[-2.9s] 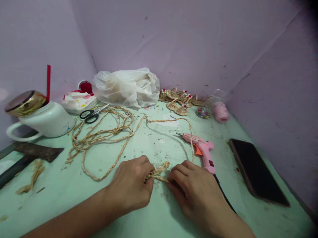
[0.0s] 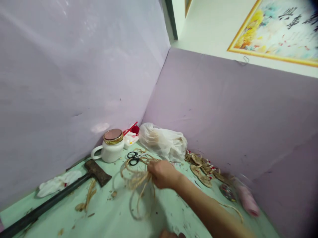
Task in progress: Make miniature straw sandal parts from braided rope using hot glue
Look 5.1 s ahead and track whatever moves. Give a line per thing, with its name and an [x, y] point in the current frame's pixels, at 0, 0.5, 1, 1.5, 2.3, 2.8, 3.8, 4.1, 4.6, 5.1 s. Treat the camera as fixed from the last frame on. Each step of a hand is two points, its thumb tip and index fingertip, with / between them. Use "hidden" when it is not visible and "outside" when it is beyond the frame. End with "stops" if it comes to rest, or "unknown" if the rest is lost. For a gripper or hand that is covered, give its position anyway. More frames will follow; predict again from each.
coiled straw sandal sole: hidden hidden outside [176, 202] [190, 233] [188, 236] [187, 237] [186, 234] [186, 232] [184, 224]
long braided straw rope: [141, 177] [174, 127] [193, 112] [239, 147] [258, 185] [256, 185] [258, 187] [256, 185] [258, 188] [252, 183]
small black-handled scissors: [135, 157] [156, 141] [151, 162] stops
right hand: [155, 177]/[151, 174] [178, 124]/[179, 121] [212, 108]/[206, 109] [269, 153]/[270, 148] outside outside outside outside outside outside

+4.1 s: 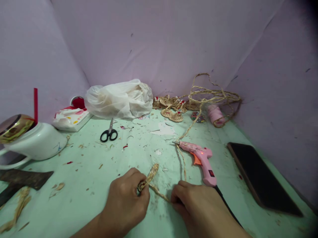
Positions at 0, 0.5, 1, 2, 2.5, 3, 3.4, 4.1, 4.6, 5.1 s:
coiled straw sandal sole: [149, 178] [149, 176] [146, 172] [146, 168] stops
pink hot glue gun: [201, 155] [201, 155] [201, 154] [188, 177] [188, 178] [188, 177] [189, 176] [190, 173] [193, 169] [194, 167]
left hand: [144, 183]/[147, 187] [143, 182]/[146, 186] [142, 179]/[143, 181] stops
right hand: [183, 206]/[176, 208] [188, 212]/[177, 212] [203, 169]/[209, 175] [189, 196]/[178, 176] [187, 198]/[179, 178] [188, 198]/[180, 179] [188, 195]/[180, 177] [189, 189]/[181, 178] [190, 185]/[184, 181] [191, 182]/[195, 194]

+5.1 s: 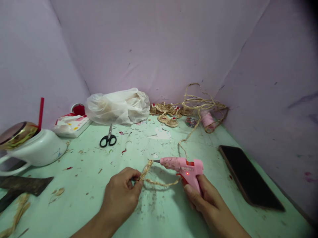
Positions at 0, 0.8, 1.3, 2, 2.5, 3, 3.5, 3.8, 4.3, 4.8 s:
coiled straw sandal sole: [145, 171] [144, 172] [131, 159] [131, 195] [131, 196] [132, 195] [134, 195] [135, 195] [132, 197] [132, 197]
long braided straw rope: [201, 104] [201, 104] [201, 104] [189, 108] [185, 110] [188, 109] [191, 108] [194, 107] [193, 108] [186, 110]
pink hot glue gun: [187, 169] [219, 153] [204, 159] [200, 160] stops
left hand: [141, 180]/[141, 182] [139, 180]/[140, 181] [125, 167]/[126, 167] [123, 202]/[127, 203] [124, 204]/[126, 210] [124, 202]/[126, 210] [124, 201]/[123, 213] [123, 202]/[121, 214] [122, 202]/[124, 211] [122, 204]/[123, 211]
right hand: [185, 182]/[190, 193] [210, 164]/[209, 167] [201, 166]/[201, 169] [144, 197]/[143, 197] [144, 191]/[145, 197] [151, 183]/[146, 188] [153, 181]/[148, 186] [152, 181]/[147, 184] [152, 187]/[141, 184] [143, 198]/[134, 190]

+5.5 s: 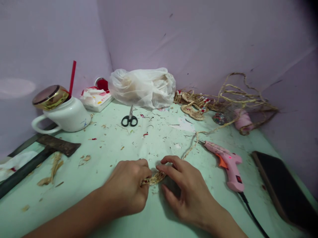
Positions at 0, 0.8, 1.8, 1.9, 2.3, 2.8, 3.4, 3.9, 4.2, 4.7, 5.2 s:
coiled straw sandal sole: [154, 178] [152, 179] [161, 174] [161, 174] [162, 174] [157, 176] [158, 176] [167, 186] stops
long braided straw rope: [241, 100] [254, 98] [261, 99] [259, 99] [260, 99] [253, 98] [259, 97] [289, 97] [285, 99] [286, 101] [291, 100]
left hand: [144, 184]/[146, 189] [156, 182]/[154, 167] [156, 179]/[158, 179] [155, 179]/[157, 179] [156, 181]/[159, 181] [150, 180]/[156, 178] [154, 181]/[156, 181] [159, 189]/[163, 190] [161, 189]/[165, 191] [162, 189]/[166, 192] [161, 187]/[166, 189]
right hand: [165, 186]/[156, 171] [161, 181]/[154, 178] [168, 180]/[161, 160] [168, 180]/[161, 160] [168, 181]/[161, 161] [166, 180]/[158, 165] [179, 175]/[175, 160] [186, 188]/[178, 179] [183, 184]/[178, 186] [186, 184]/[179, 183] [187, 182]/[186, 182]

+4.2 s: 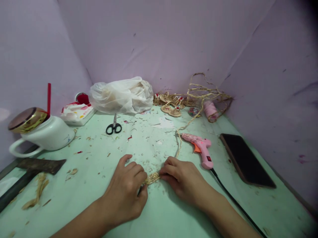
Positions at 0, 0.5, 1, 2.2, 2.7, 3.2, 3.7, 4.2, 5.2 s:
coiled straw sandal sole: [151, 178] [151, 179] [152, 178] [144, 162] [148, 165] [149, 165] [149, 167] [150, 170] [138, 161]
pink hot glue gun: [201, 145] [201, 145] [201, 145] [209, 164] [198, 169] [198, 169] [197, 169] [198, 170] [224, 148]
left hand: [144, 183]/[149, 183] [145, 182]/[149, 185] [144, 180]/[149, 182] [137, 166]/[142, 165] [141, 167]/[145, 167] [141, 169]/[145, 168] [141, 170]/[146, 169] [138, 173]/[148, 171] [133, 165]/[136, 163]
right hand: [164, 174]/[161, 177] [168, 174]/[162, 175] [168, 172]/[167, 172] [206, 175]/[192, 174] [198, 180]/[189, 180] [197, 180]/[190, 182] [196, 180]/[192, 185] [196, 182]/[192, 187] [215, 152]/[213, 156]

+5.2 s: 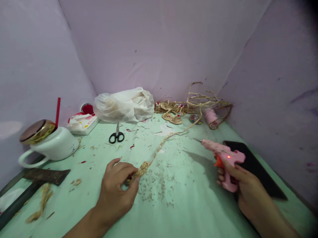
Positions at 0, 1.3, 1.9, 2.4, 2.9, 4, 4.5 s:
coiled straw sandal sole: [141, 171] [152, 185] [153, 190] [154, 190] [152, 184] [154, 182] [155, 182]
long braided straw rope: [206, 103] [202, 104] [202, 105] [203, 105] [204, 106] [202, 108] [201, 108]
pink hot glue gun: [228, 157] [208, 160] stops
left hand: [137, 175]/[139, 174] [143, 187]/[151, 190] [145, 186]/[153, 191] [145, 187]/[153, 193] [144, 180]/[144, 186] [151, 184]/[151, 182] [151, 184]/[151, 182]
right hand: [218, 161]/[217, 166] [167, 177]/[164, 180] [166, 181]/[162, 182] [169, 179]/[161, 184] [166, 191]/[161, 195] [166, 202]/[165, 209] [167, 208]/[167, 212]

